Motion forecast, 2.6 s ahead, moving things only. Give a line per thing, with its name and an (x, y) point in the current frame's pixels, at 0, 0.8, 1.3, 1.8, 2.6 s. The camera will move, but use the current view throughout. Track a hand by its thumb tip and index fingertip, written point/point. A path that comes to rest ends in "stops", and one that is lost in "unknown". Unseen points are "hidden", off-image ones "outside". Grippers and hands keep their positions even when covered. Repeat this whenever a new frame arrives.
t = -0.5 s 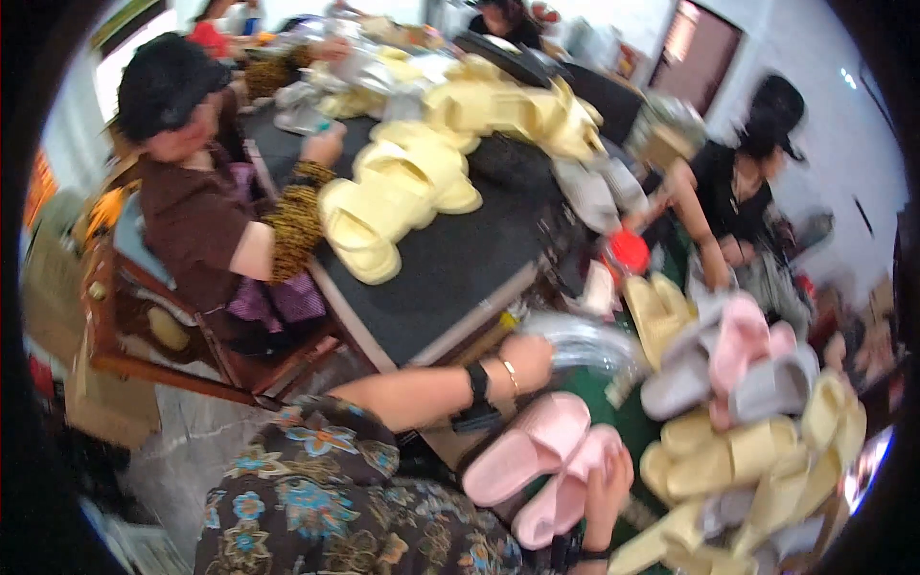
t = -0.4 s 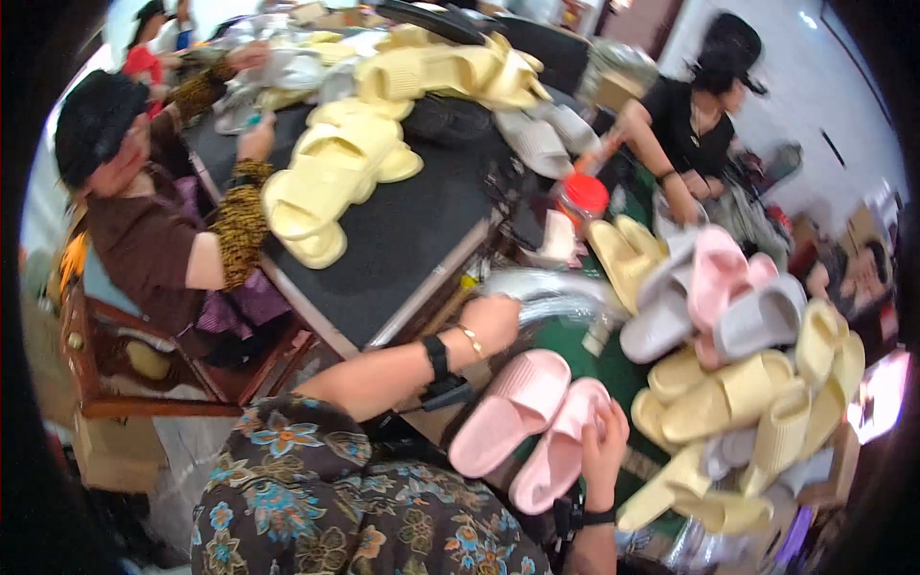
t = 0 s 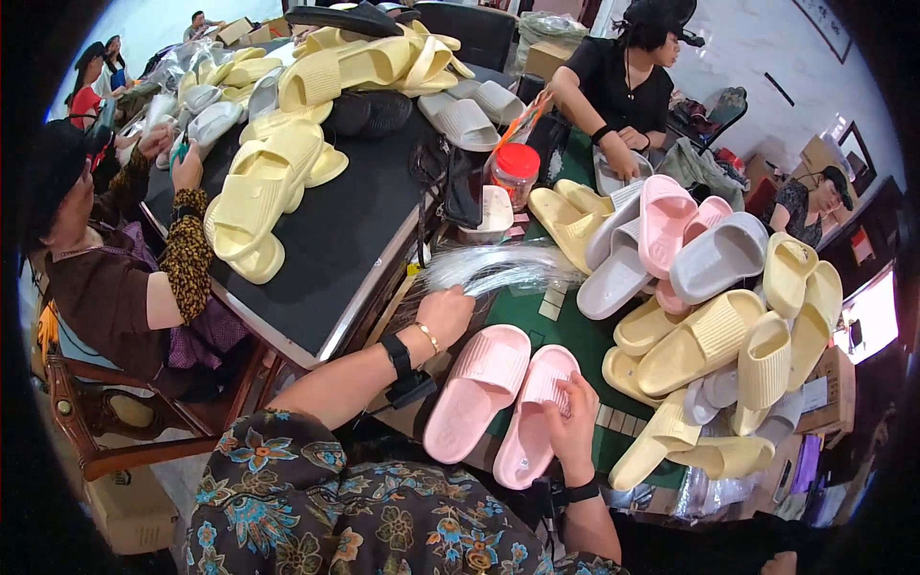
pink slipper: (535, 417) (511, 406) stops
left hand: (468, 314)/(464, 311) (494, 303)/(489, 296) (477, 293)/(476, 288) (473, 295)/(478, 274) (492, 293)/(501, 263)
right hand: (552, 405)/(563, 385) (510, 299)/(509, 294) (518, 297)/(519, 293) (555, 269)/(554, 275) (596, 290)/(594, 291)

